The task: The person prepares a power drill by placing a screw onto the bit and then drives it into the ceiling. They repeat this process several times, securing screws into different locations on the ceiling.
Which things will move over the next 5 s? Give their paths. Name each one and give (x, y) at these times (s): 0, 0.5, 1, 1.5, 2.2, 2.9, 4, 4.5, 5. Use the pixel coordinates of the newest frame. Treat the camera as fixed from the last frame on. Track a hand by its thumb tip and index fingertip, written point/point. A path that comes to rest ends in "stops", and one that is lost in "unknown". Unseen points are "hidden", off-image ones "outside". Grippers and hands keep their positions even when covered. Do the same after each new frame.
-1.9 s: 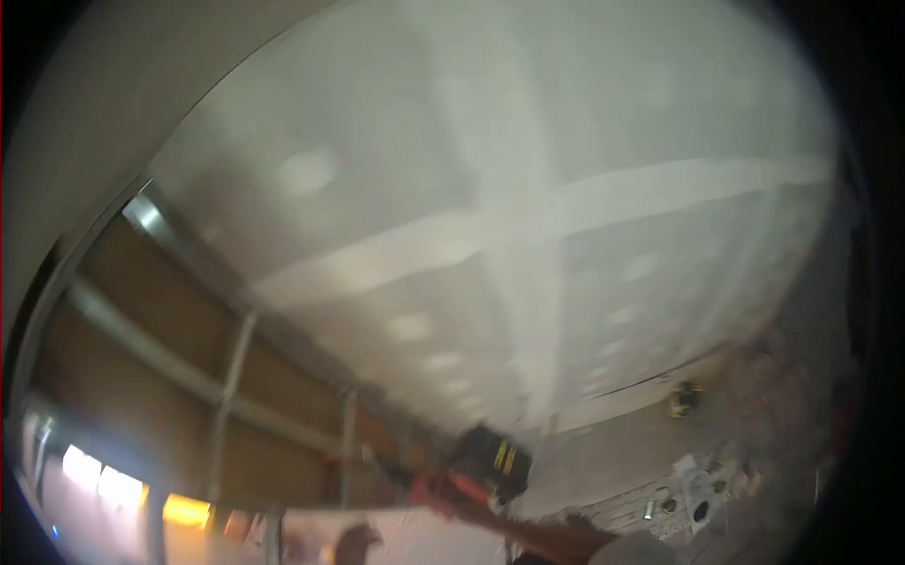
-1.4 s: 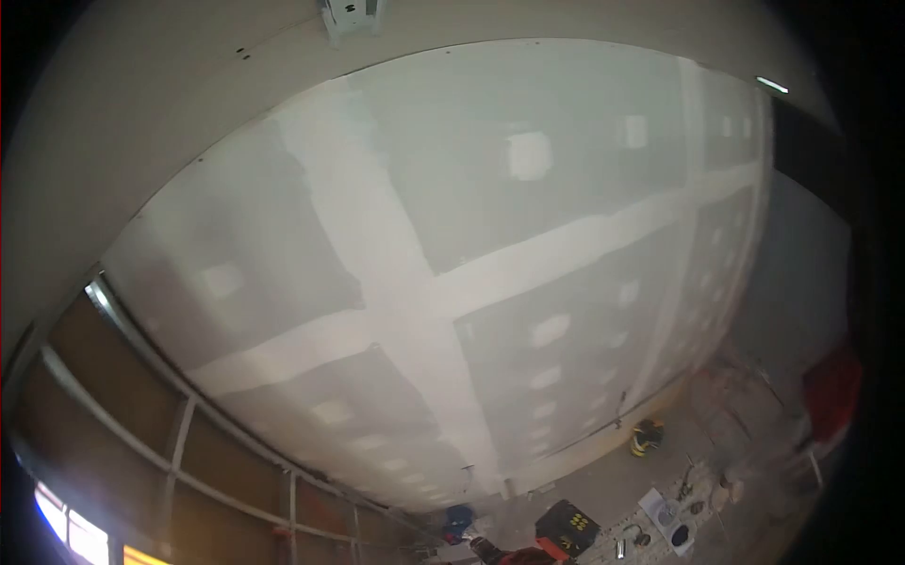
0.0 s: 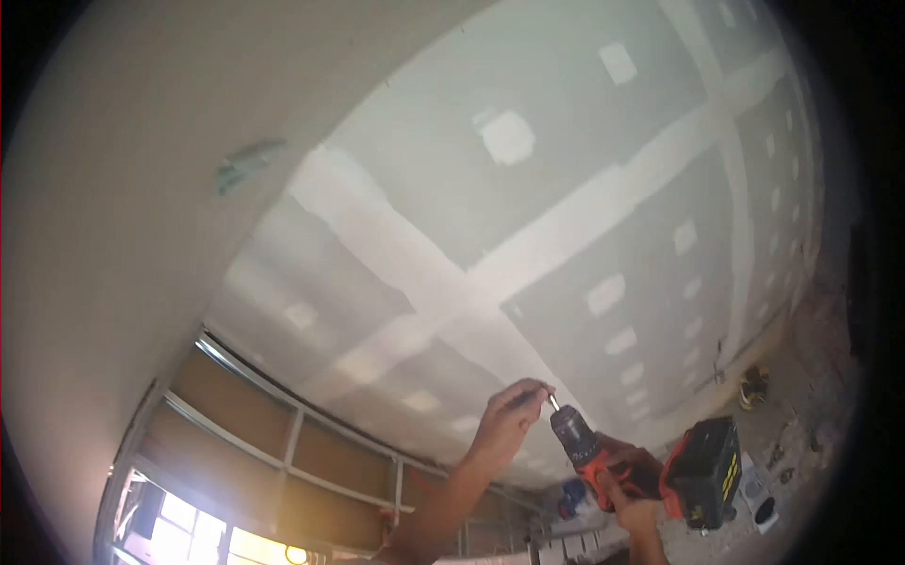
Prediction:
orange and black cordless drill: (648, 473) (568, 224) (535, 115) (515, 115) (663, 406) (708, 497) (697, 487) (731, 281) (680, 65)
small black screw: (546, 388) (403, 100) (351, 38) hidden hidden hidden hidden hidden hidden
small black screw: hidden hidden hidden hidden hidden hidden hidden (648, 192) outside
left hand: (541, 393)/(546, 389) (396, 109)/(413, 121) (343, 38)/(362, 38) (126, 208)/(264, 91) (520, 471)/(527, 466) (639, 459)/(637, 463) (628, 448)/(631, 449) (640, 193)/(648, 196) outside
right hand: (596, 475)/(606, 459) (499, 222)/(504, 191) (454, 123)/(458, 100) (446, 131)/(446, 110) (633, 414)/(633, 387) (685, 501)/(689, 495) (670, 497)/(677, 490) (699, 282)/(698, 272) (640, 48)/(634, 36)

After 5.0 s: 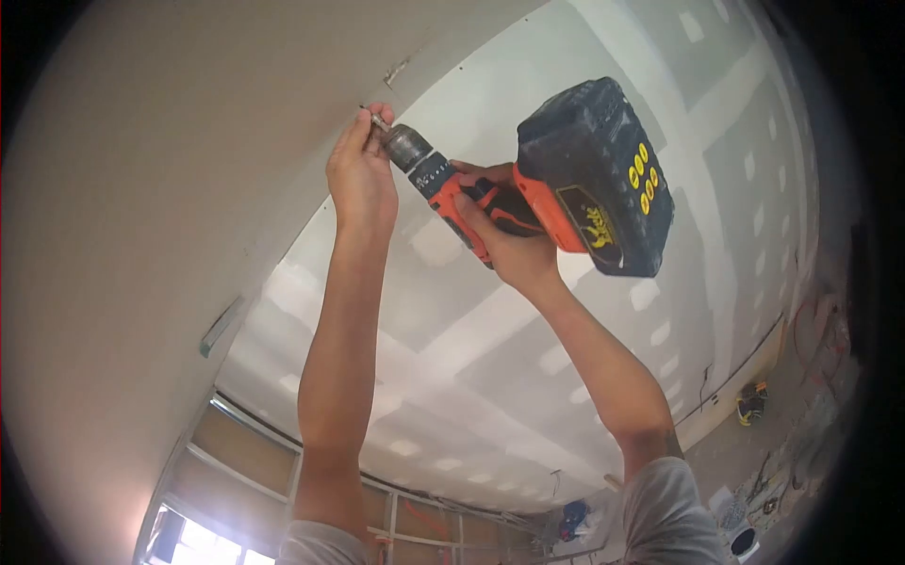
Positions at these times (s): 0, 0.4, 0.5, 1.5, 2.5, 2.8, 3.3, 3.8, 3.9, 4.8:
orange and black cordless drill: (534, 195) (525, 196) (525, 196) (481, 240) outside outside outside outside stops
left hand: (359, 114)/(375, 107) (355, 111)/(372, 106) (355, 111)/(373, 106) (131, 388)/(218, 220) outside/(563, 564) (630, 541)/(632, 536) (697, 558)/(700, 552) (737, 548)/(745, 541) (739, 547)/(747, 541) (744, 542)/(750, 541)
right hand: (461, 201)/(464, 175) (460, 197)/(463, 179) (460, 199)/(462, 180) (487, 191)/(464, 165) outside outside outside outside stops

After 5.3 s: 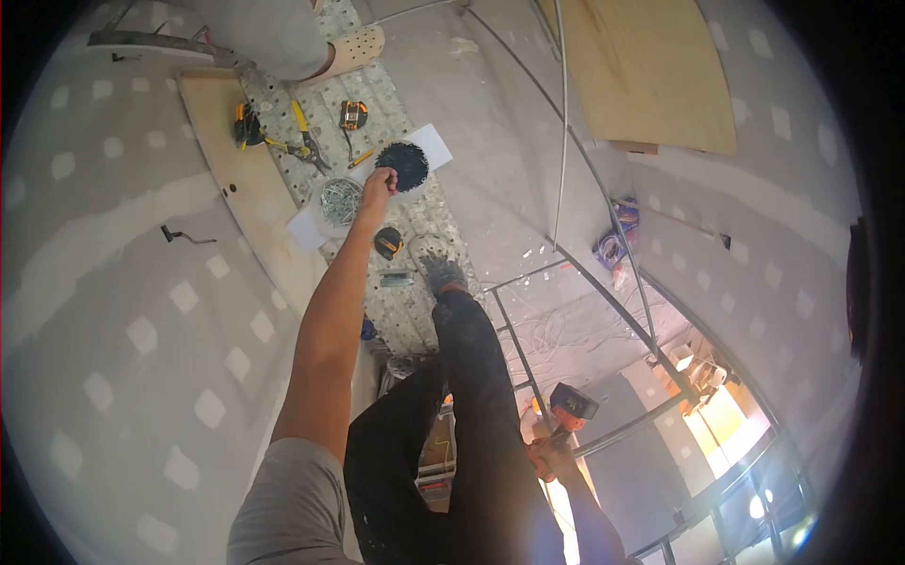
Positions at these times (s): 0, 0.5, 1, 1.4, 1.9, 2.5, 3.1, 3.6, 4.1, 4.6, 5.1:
orange and black cordless drill: (564, 424) (578, 423) (606, 380) (475, 435) (213, 557) outside hidden hidden hidden hidden hidden
left hand: (386, 171)/(395, 173) (346, 273)/(357, 296) (288, 490)/(300, 481) (280, 551)/(277, 548) (246, 539)/(251, 527) outside outside outside outside outside outside
right hand: (534, 450)/(536, 446) (547, 456)/(548, 453) (595, 437)/(611, 425) (521, 490)/(535, 456) outside outside unknown

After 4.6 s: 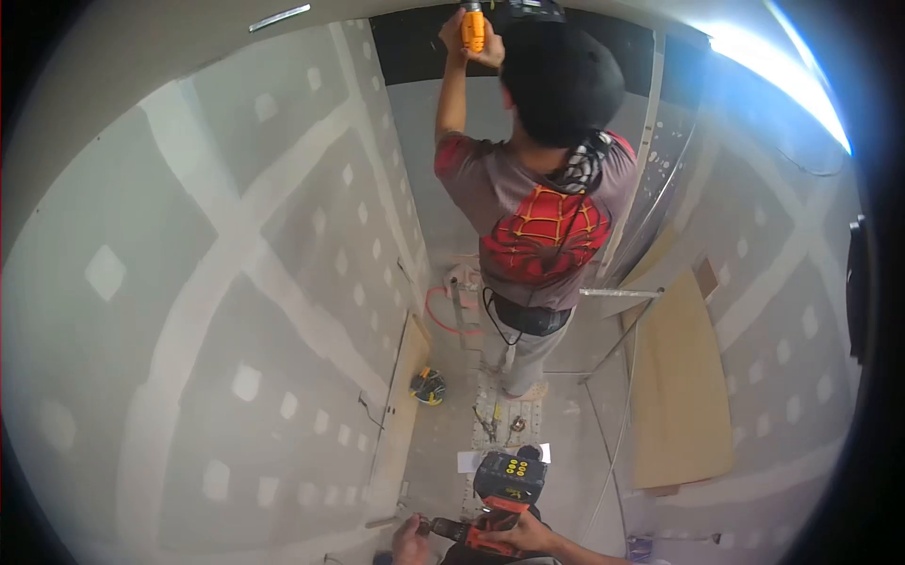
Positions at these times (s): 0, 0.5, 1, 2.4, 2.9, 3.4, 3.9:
orange and black cordless drill: (499, 506) (458, 502) (424, 540) (391, 555) outside outside outside
left hand: (413, 520)/(416, 516) (388, 525)/(389, 524) (373, 563)/(379, 561) outside outside outside outside
right hand: (482, 537)/(480, 511) (440, 533)/(440, 521) outside/(415, 555) outside/(407, 564) outside outside outside

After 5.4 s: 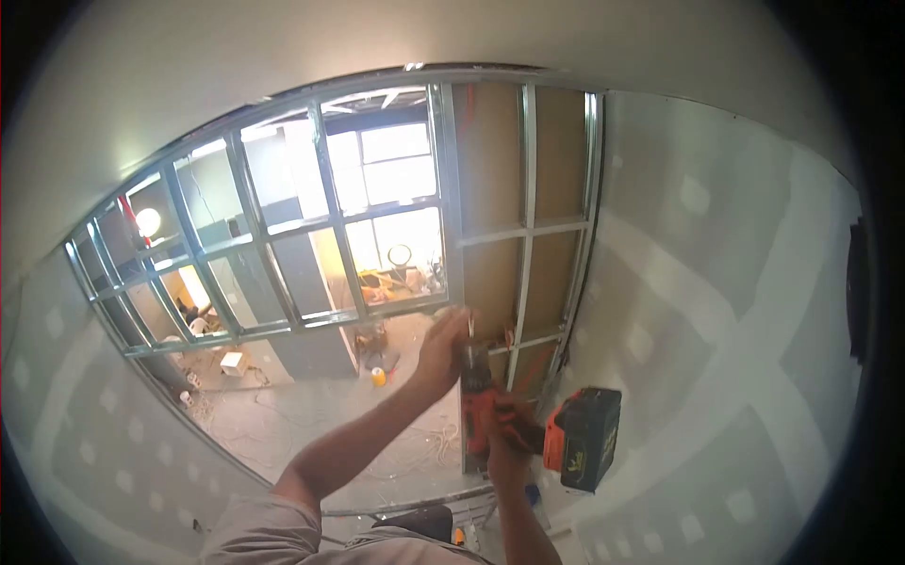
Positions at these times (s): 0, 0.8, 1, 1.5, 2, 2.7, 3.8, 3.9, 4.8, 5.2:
orange and black cordless drill: (534, 431) (553, 193) (543, 198) (558, 185) (534, 173) (519, 513) (465, 518) (459, 522) (248, 300) (244, 233)
small black screw: (468, 314) (458, 37) (462, 31) (483, 21) hidden hidden hidden hidden hidden hidden
small black screw: hidden hidden hidden hidden hidden hidden (356, 495) (350, 503) (183, 261) (149, 119)
left hand: (460, 315)/(471, 318) (453, 36)/(468, 46) (457, 33)/(469, 41) (259, 25)/(351, 33) (244, 4)/(350, 28) (384, 483)/(392, 479) (352, 496)/(357, 494) (346, 502)/(350, 501) (159, 179)/(171, 180) (147, 125)/(159, 124)
right hand: (484, 419)/(499, 406) (494, 156)/(500, 138) (470, 174)/(480, 152) (497, 129)/(506, 110) (500, 112)/(509, 96) (472, 510)/(477, 504) (432, 533)/(430, 522) (428, 535)/(425, 524) (209, 285)/(220, 273) (198, 225)/(208, 214)

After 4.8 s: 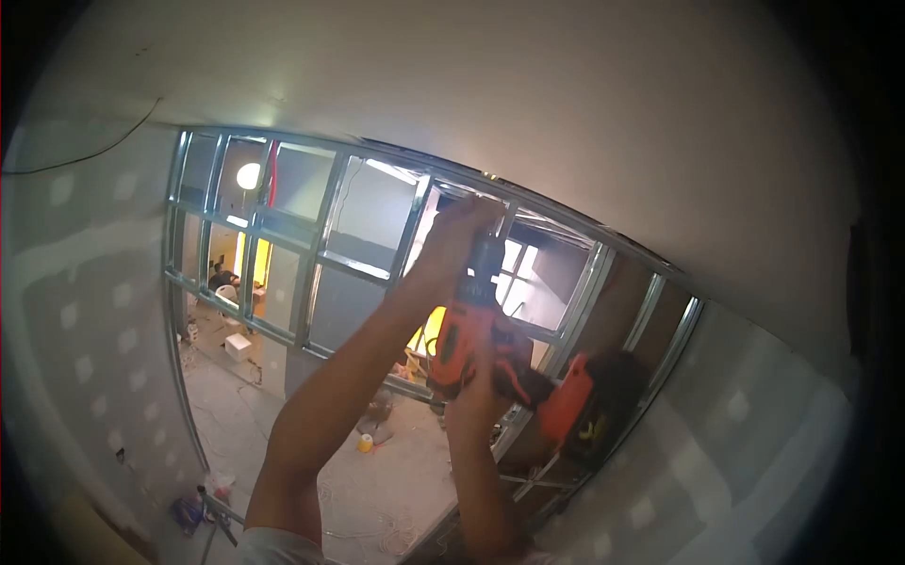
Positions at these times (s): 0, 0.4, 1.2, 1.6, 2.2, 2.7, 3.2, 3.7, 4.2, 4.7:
orange and black cordless drill: (523, 379) (536, 318) (543, 300) (534, 321) outside outside outside outside outside hidden
small black screw: (490, 307) (509, 142) hidden hidden hidden hidden hidden hidden hidden hidden
small black screw: hidden hidden hidden hidden hidden hidden (618, 536) (632, 534) (682, 529) hidden
left hand: (498, 210)/(503, 220) (506, 147)/(513, 157) (386, 59)/(455, 126) (396, 92)/(444, 138) outside outside (619, 530)/(620, 534) (636, 527)/(632, 533) (684, 527)/(679, 534) unknown
right hand: (482, 340)/(493, 335) (486, 274)/(497, 272) (499, 246)/(508, 250) (489, 276)/(503, 271) outside outside outside outside outside unknown

